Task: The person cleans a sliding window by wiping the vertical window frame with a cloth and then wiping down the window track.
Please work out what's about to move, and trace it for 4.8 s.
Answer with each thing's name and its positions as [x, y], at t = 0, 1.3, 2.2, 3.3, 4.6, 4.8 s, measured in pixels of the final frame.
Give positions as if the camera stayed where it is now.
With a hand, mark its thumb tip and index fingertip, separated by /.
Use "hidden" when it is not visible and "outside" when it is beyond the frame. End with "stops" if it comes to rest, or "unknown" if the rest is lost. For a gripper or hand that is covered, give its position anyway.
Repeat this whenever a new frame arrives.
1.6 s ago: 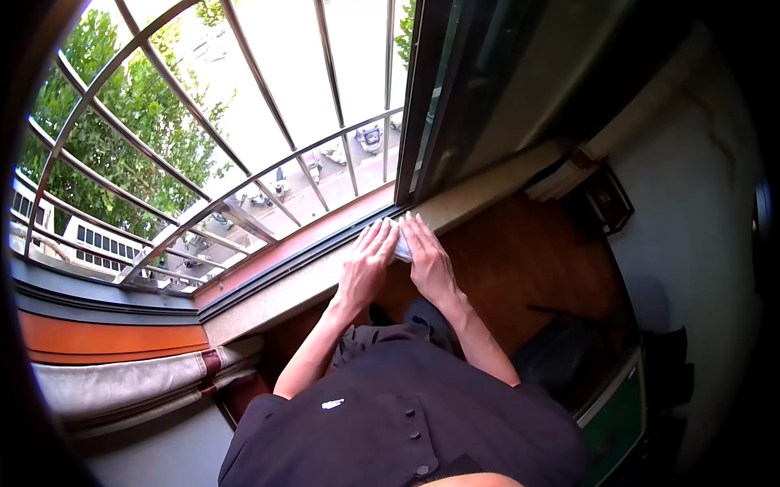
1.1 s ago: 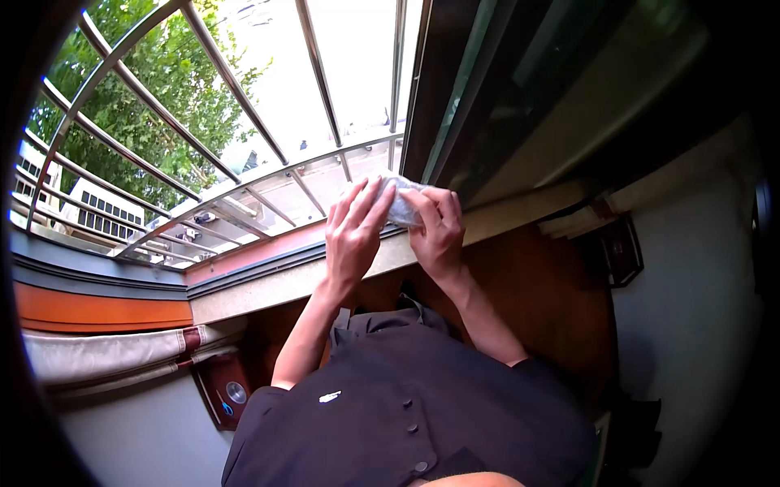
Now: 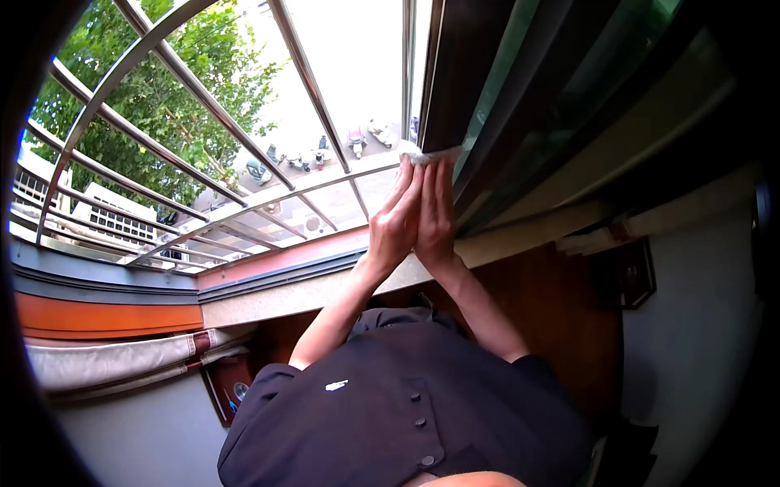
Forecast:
small white cloth: [427, 155] [433, 130] [438, 120] [417, 187] [421, 187] [415, 208]
left hand: [415, 195]/[420, 166] [414, 196]/[421, 145] [412, 193]/[421, 140] [410, 218]/[406, 183] [410, 231]/[419, 199] [409, 241]/[416, 216]
right hand: [415, 195]/[428, 164] [415, 171]/[436, 137] [415, 164]/[442, 128] [412, 207]/[426, 185] [411, 211]/[435, 187] [409, 225]/[428, 205]

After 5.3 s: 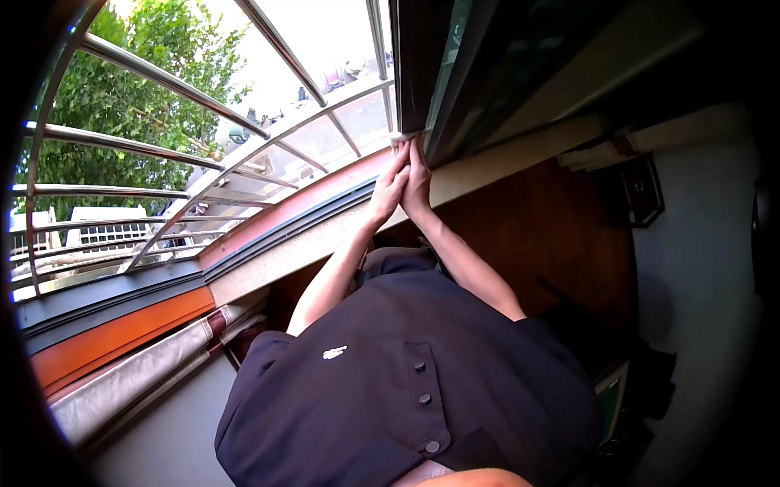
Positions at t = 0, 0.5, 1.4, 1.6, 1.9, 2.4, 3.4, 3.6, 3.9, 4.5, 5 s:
small white cloth: [403, 138] [404, 138] [410, 153] [412, 158] [411, 157] [410, 142] [408, 164] [405, 165] [403, 160] [402, 173] [397, 168]
left hand: [408, 169]/[407, 144] [406, 173]/[402, 142] [391, 181]/[412, 154] [391, 180]/[414, 164] [399, 179]/[404, 159] [399, 170]/[396, 138] [405, 181]/[400, 154] [404, 180]/[402, 156] [394, 176]/[397, 152] [387, 177]/[388, 161] [387, 173]/[390, 157]
right hand: [401, 153]/[409, 135] [407, 146]/[403, 138] [410, 160]/[409, 149] [411, 161]/[411, 153] [415, 157]/[414, 155] [417, 133]/[409, 131] [408, 159]/[411, 159] [407, 158]/[406, 156] [409, 152]/[407, 151] [404, 165]/[407, 159] [404, 167]/[404, 161]

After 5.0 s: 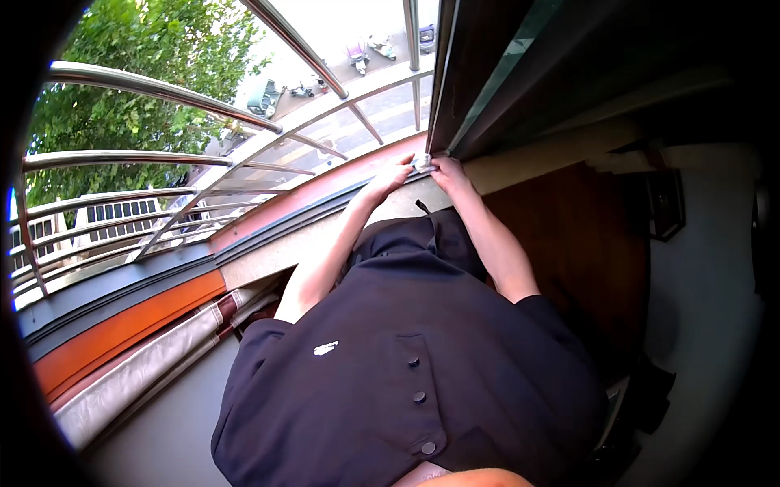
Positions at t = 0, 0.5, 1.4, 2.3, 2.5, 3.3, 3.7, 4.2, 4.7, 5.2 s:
small white cloth: [422, 162] [434, 150] [433, 156] [443, 129] [453, 116] [456, 72] outside [442, 84] outside [439, 92]
left hand: [412, 170]/[416, 151] [419, 176]/[430, 164] [430, 169]/[423, 160] [447, 165]/[423, 133] [458, 174]/[428, 122] [435, 158]/[425, 97] [426, 150]/[422, 69] [431, 157]/[422, 109] [422, 117]/[430, 43] [426, 166]/[438, 118]
right hand: [429, 159]/[430, 152] [446, 139]/[440, 137] [433, 155]/[432, 150] [446, 126]/[433, 126] [462, 120]/[446, 115] [456, 100]/[477, 62] outside [451, 110]/[453, 82] [463, 26]/outside [451, 115]/[454, 88]

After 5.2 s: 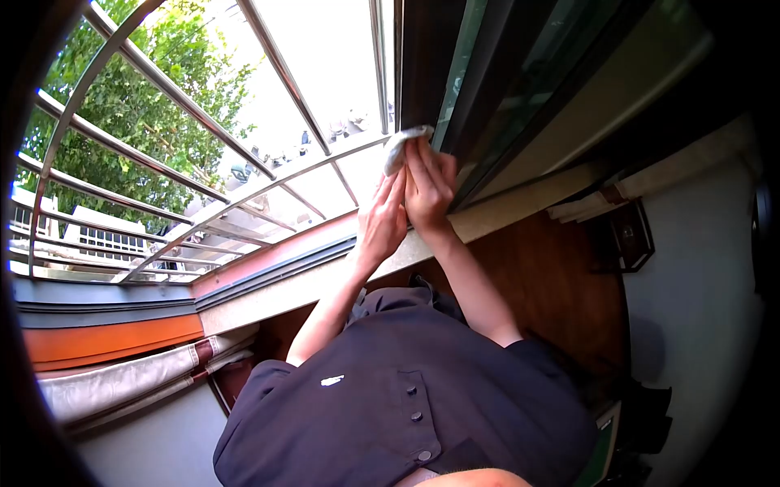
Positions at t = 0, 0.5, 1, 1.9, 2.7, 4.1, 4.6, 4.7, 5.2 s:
small white cloth: [401, 145] [400, 108] [406, 138] [409, 138] [405, 164] [405, 198] [449, 177] [451, 162] [474, 100]
left hand: [393, 206]/[401, 166] [397, 183]/[393, 139] [402, 204]/[405, 162] [396, 200]/[404, 156] [407, 209]/[405, 176] [409, 223]/[409, 206] [444, 222]/[440, 187] [454, 213]/[446, 175] [491, 164]/[467, 114]
right hand: [409, 161]/[410, 139] [404, 127]/[414, 97] [409, 154]/[421, 127] [410, 152]/[423, 127] [410, 177]/[422, 155] [407, 214]/[410, 194] [446, 204]/[460, 183] [448, 190]/[459, 166] [472, 133]/[486, 105]

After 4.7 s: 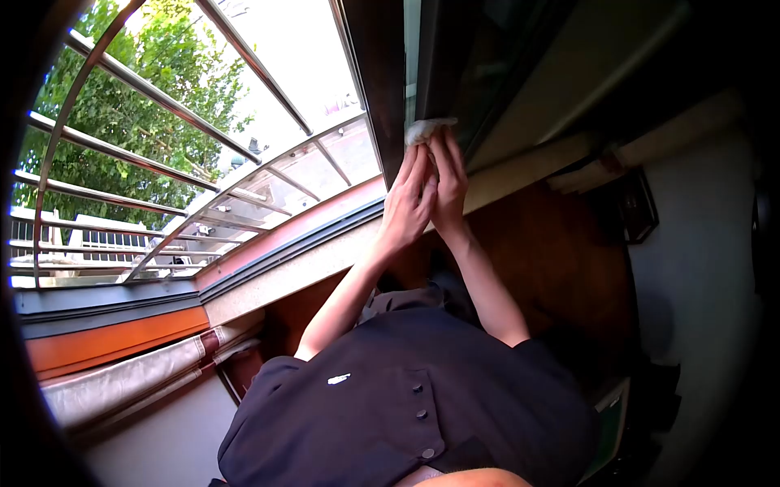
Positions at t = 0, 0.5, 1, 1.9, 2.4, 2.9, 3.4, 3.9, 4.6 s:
small white cloth: [427, 129] [435, 61] [447, 5] outside [434, 86] outside [435, 54] outside [428, 67]
left hand: [433, 180]/[423, 143] [460, 124]/[430, 75] [475, 87]/[435, 28] [483, 51]/outside [452, 143]/[430, 101] [474, 68]/outside [452, 128]/[431, 71] [465, 57]/outside [442, 139]/[427, 84]
right hand: [426, 158]/[434, 132] [437, 95]/[446, 64] [448, 48]/[464, 9] [445, 2]/outside [440, 109]/[446, 91] [459, 0]/outside [433, 92]/[454, 54] [437, 11]/outside [430, 107]/[437, 68]

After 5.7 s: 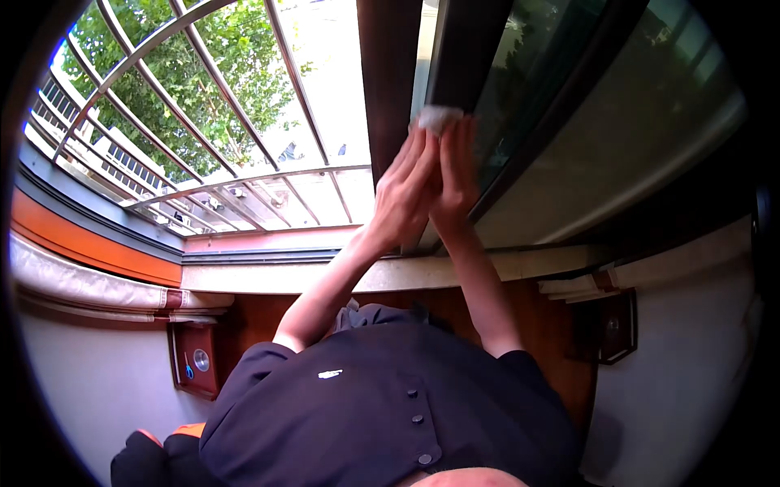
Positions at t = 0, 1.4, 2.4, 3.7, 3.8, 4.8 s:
small white cloth: [438, 118] [420, 184] [415, 198] [411, 222] [410, 224] [406, 216]
left hand: [430, 180]/[432, 134] [406, 224]/[417, 196] [401, 240]/[413, 208] [400, 250]/[405, 230] [399, 251]/[403, 231] [402, 238]/[402, 223]
right hand: [429, 154]/[441, 124] [423, 204]/[422, 189] [419, 217]/[417, 203] [403, 235]/[412, 225] [401, 237]/[411, 227] [404, 221]/[408, 218]

